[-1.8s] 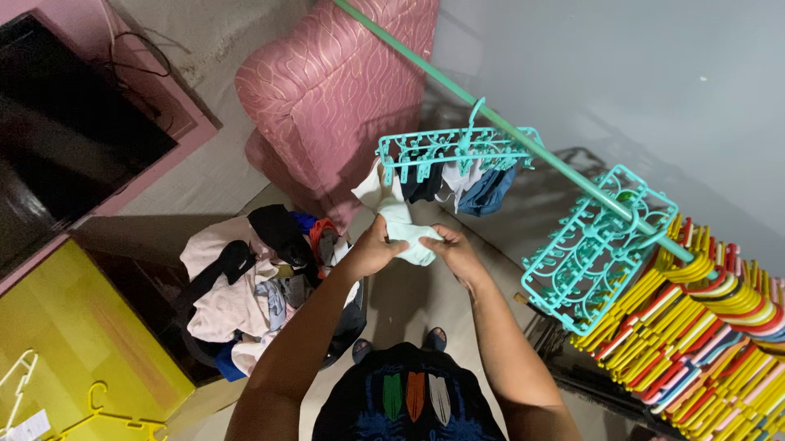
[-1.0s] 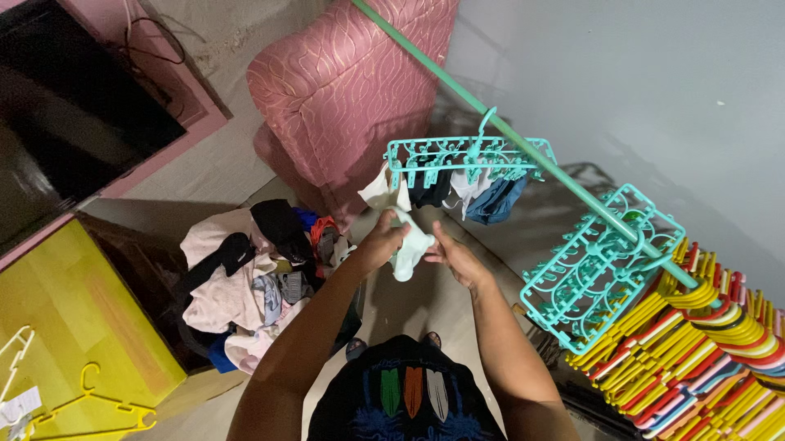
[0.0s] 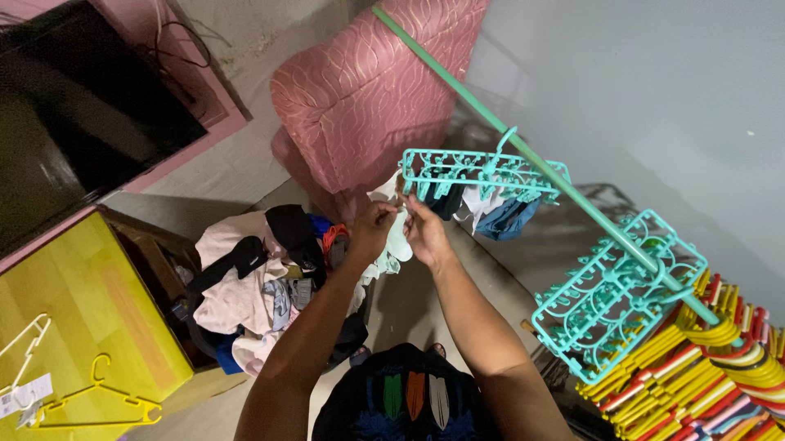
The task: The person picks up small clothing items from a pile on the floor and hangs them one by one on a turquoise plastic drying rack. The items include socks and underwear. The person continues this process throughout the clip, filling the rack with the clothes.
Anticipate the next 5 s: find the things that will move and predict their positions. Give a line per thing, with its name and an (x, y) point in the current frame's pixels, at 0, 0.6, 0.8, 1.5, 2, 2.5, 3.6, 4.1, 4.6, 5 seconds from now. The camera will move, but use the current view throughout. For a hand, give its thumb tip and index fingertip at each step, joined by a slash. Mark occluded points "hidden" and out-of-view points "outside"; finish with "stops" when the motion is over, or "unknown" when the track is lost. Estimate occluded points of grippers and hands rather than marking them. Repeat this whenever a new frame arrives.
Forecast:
pale mint sock: (396, 241) (397, 231) (400, 231) (393, 232) (398, 222) stops
dark grey sock: (293, 233) (293, 233) (293, 233) (293, 233) (293, 233) (291, 230) (333, 247) (377, 255) (383, 253) (386, 258)
left hand: (395, 214)/(393, 211) (399, 211)/(396, 209) (399, 209)/(395, 207) (396, 200)/(395, 198) (356, 204)/(356, 197) (275, 226)/(278, 223) (310, 233)/(307, 231) (360, 259)/(363, 258) (367, 259)/(361, 248) (380, 271)/(385, 259)
right hand: (412, 197)/(406, 191) (412, 184)/(407, 178) (403, 186)/(404, 174) (409, 187)/(401, 183) (412, 199)/(415, 188) (413, 223)/(420, 219) (348, 241)/(346, 247) (374, 246)/(376, 250) (397, 256)/(392, 244) (397, 260)/(394, 242)

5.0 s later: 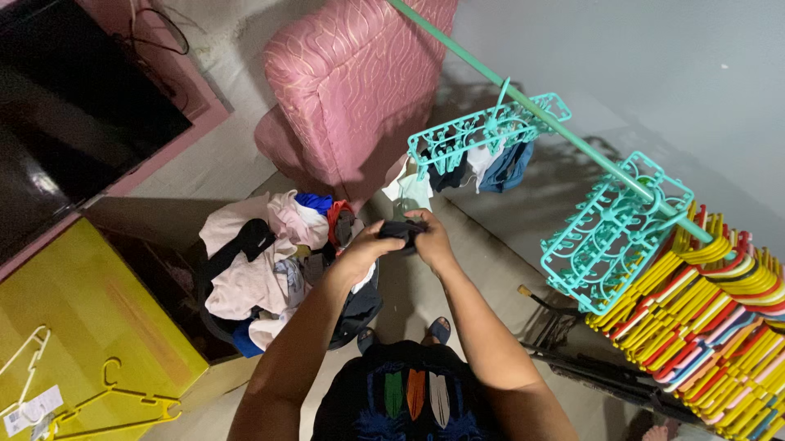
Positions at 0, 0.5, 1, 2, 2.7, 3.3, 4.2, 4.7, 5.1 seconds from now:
dark grey sock: (400, 233) (402, 238) (404, 233) (404, 212) (431, 217) (470, 220) (472, 199) (488, 198) (504, 187)
left hand: (398, 244)/(400, 232) (389, 238)/(399, 232) (389, 231)/(398, 229) (349, 190)/(355, 195) (402, 195)/(406, 195) (474, 204)/(474, 203) (482, 194)/(482, 193) (497, 186)/(495, 186) (504, 177)/(502, 176)
right hand: (412, 232)/(407, 215) (412, 236)/(409, 225) (416, 234)/(410, 222) (447, 217)/(433, 211) (474, 204)/(471, 218) (533, 151)/(550, 142) (536, 139)/(544, 136) (553, 140)/(554, 140) (559, 142)/(547, 144)

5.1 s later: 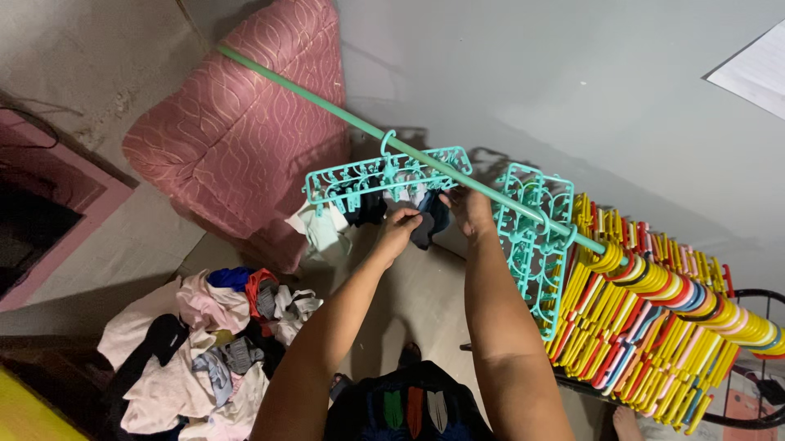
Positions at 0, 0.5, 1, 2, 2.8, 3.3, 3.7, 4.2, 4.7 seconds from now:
dark grey sock: (421, 228) (431, 221) (429, 221) (442, 229) (445, 203) stops
black sock with white logo: (153, 350) (153, 350) (153, 350) (153, 350) (153, 350) (153, 350) (152, 348) (191, 321) (275, 302)
left hand: (418, 218)/(418, 215) (433, 211)/(432, 210) (426, 211)/(426, 209) (436, 204)/(438, 199) (277, 238)/(284, 235) (144, 321)/(144, 315) (157, 348)/(140, 335) (186, 330)/(181, 323) (232, 332)/(241, 313)
right hand: (466, 176)/(455, 178) (452, 192)/(451, 191) (456, 190)/(451, 185) (450, 192)/(444, 194) (443, 196)/(469, 185) (318, 266)/(315, 258) (251, 316)/(242, 312) (232, 321)/(228, 309) (313, 272)/(314, 261)

